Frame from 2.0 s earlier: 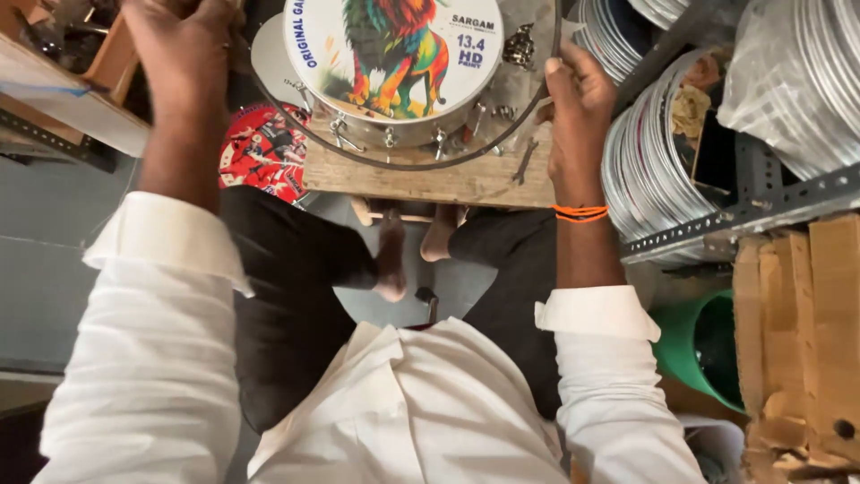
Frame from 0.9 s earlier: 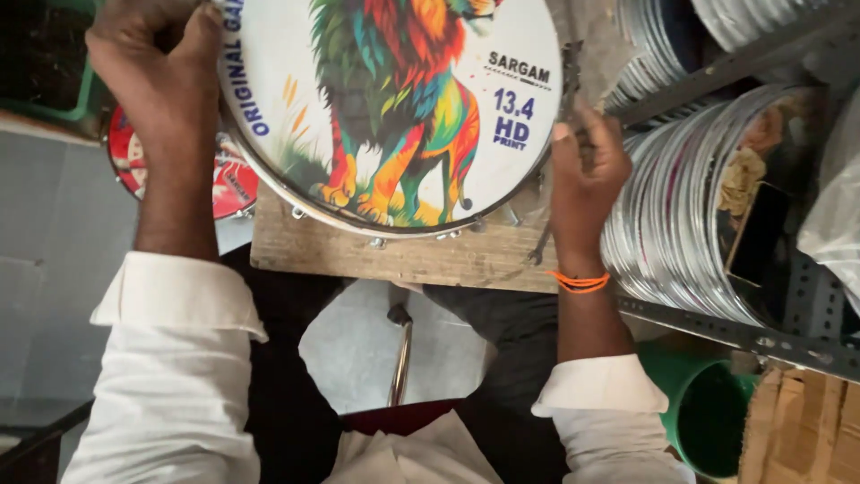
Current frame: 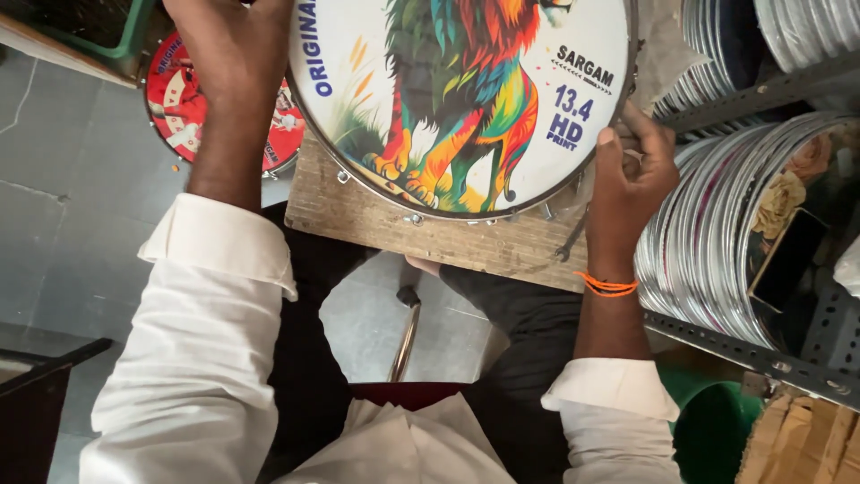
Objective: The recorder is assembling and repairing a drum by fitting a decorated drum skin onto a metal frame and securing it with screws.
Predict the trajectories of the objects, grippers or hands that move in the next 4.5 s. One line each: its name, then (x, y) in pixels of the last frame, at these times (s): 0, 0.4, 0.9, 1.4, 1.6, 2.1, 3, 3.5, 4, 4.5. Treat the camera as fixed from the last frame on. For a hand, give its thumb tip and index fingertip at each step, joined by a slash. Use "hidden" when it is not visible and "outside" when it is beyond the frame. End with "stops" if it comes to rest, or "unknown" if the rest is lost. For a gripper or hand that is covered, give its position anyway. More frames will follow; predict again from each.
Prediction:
drum with colourful lion skin: (457, 56) (457, 56) (457, 56) (442, 73) (446, 73) (449, 102) stops
dark metal drum hoop: (458, 54) (456, 53) (451, 50) (440, 67) (444, 66) (450, 69) (452, 78) (451, 81) (442, 77) (449, 53)
right hand: (606, 133)/(623, 104) (615, 133)/(623, 102) (645, 119)/(633, 79) (628, 116)/(607, 83) (628, 110)/(619, 76) (606, 119)/(619, 96) (604, 130)/(619, 102) (602, 136)/(621, 111) (606, 125)/(621, 109) (622, 104)/(648, 82)

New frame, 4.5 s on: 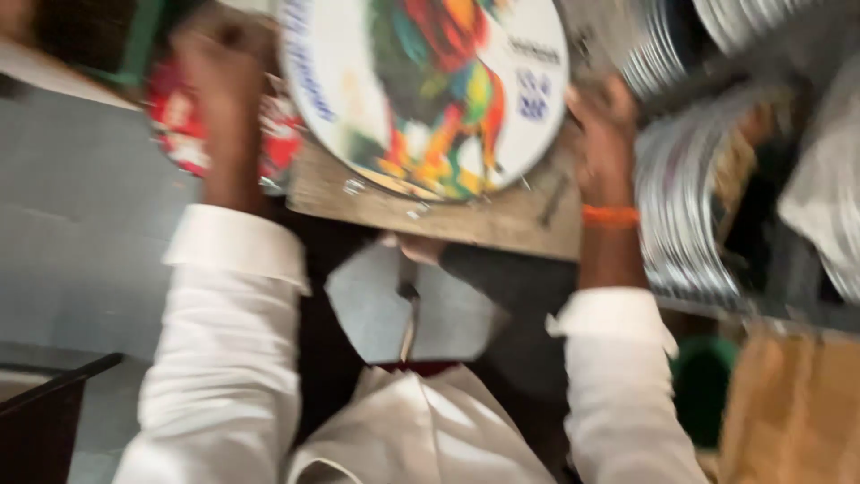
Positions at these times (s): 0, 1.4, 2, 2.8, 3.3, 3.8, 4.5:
dark metal drum hoop: (425, 60) (460, 92) (455, 95) (453, 95) (452, 98) (450, 98) (446, 61)
left hand: (275, 36)/(270, 45) (304, 68)/(305, 49) (293, 70)/(295, 49) (291, 71)/(291, 47) (289, 70)/(289, 49) (290, 73)/(289, 50) (242, 46)/(236, 19)
right hand: (575, 95)/(595, 77) (585, 104)/(585, 80) (587, 104)/(590, 76) (591, 104)/(592, 76) (588, 106)/(590, 80) (586, 108)/(590, 78) (607, 143)/(617, 122)

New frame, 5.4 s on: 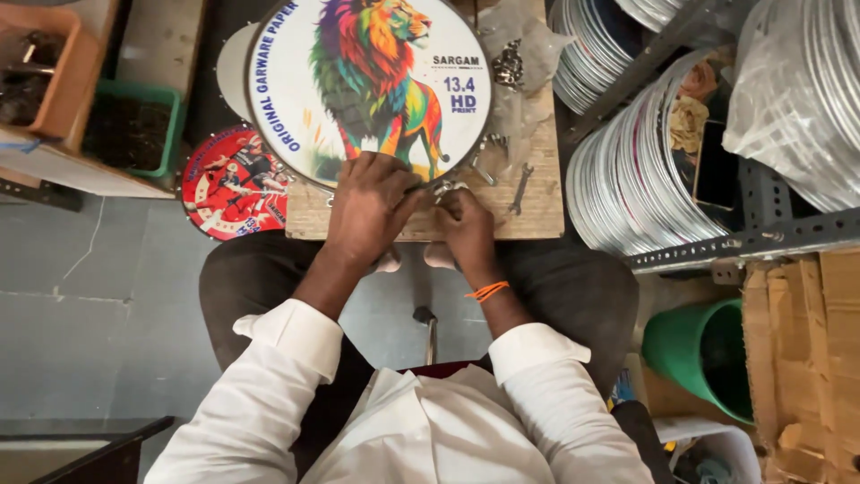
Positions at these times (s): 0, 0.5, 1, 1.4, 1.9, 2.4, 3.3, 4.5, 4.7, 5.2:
left hand: (423, 196)/(416, 180) (417, 191)/(415, 183) (421, 189)/(414, 181) (420, 189)/(415, 181) (432, 187)/(429, 172) (440, 190)/(452, 176) (447, 188)/(448, 181) (441, 178)/(445, 172) (444, 178)/(443, 170) (450, 192)/(435, 179)
right hand: (438, 207)/(441, 199) (444, 196)/(451, 186) (444, 194)/(452, 178) (445, 190)/(449, 178) (446, 186)/(453, 182) (456, 203)/(456, 180) (443, 193)/(454, 193) (441, 196)/(452, 191) (445, 197)/(453, 182) (452, 192)/(452, 184)

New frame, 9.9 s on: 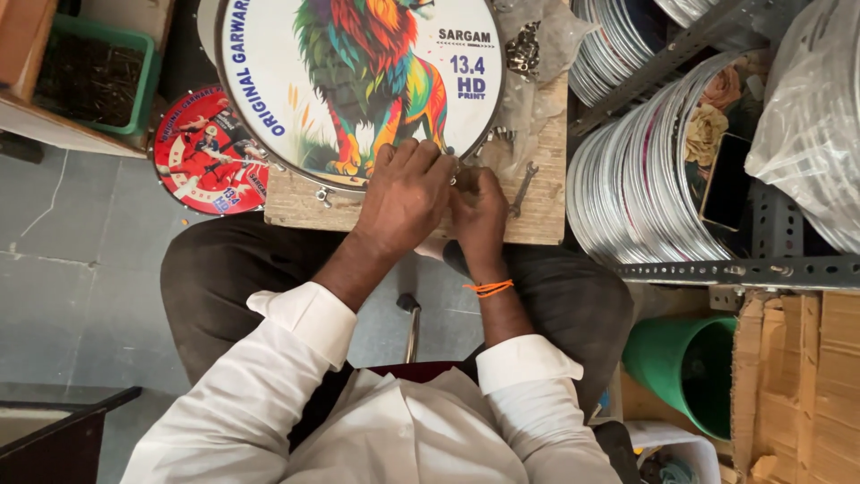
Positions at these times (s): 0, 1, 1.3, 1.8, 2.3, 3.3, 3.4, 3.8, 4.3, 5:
drum with colourful lion skin: (360, 67) (360, 67) (355, 49) (352, 52) (344, 61) (330, 62) (331, 64) (331, 69) (335, 62) (335, 62)
dark metal drum hoop: (360, 63) (360, 63) (355, 45) (352, 49) (343, 56) (330, 57) (331, 58) (332, 64) (335, 57) (335, 57)
metal tension bolt: (486, 167) (486, 167) (486, 167) (486, 167) (486, 167) (486, 167) (486, 167) (487, 170) (488, 173) (506, 157)
left hand: (445, 180)/(450, 164) outside (220, 2)/(223, 9) (252, 118)/(247, 137) (210, 69)/(217, 60) (327, 202)/(323, 193) (341, 205)/(337, 196) (366, 206)/(370, 187) (366, 198)/(365, 186) (364, 193)/(360, 179)
right hand: (448, 188)/(459, 183) (489, 160)/(507, 125) (474, 124)/(487, 81) (487, 17)/outside (496, 162)/(509, 134) (456, 219)/(463, 195) (443, 215)/(456, 181) (460, 194)/(465, 171) (502, 180)/(503, 163) (501, 171)/(507, 167)

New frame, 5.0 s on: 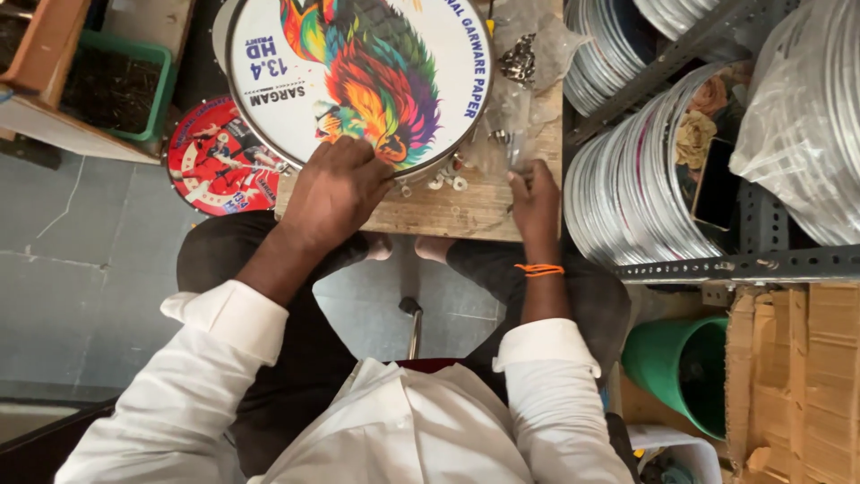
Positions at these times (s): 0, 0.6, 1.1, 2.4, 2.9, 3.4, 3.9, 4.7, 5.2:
metal tension bolt: (515, 164) (496, 170) (509, 163) (483, 203) (476, 186) (480, 191) (484, 180) hidden hidden
left hand: (387, 184)/(384, 170) (285, 182)/(275, 165) (333, 218)/(327, 214) (442, 170)/(444, 155) (439, 168)/(436, 163) (442, 166)/(442, 158) (440, 169)/(443, 157) (475, 151)/(492, 132) (490, 154)/(490, 132)
right hand: (510, 176)/(516, 172) (498, 184)/(499, 164) (507, 165)/(511, 162) (480, 178)/(480, 177) (474, 161)/(468, 161) (475, 172)/(473, 168) (480, 165)/(476, 160) (467, 159)/(486, 144) (474, 154)/(495, 141)

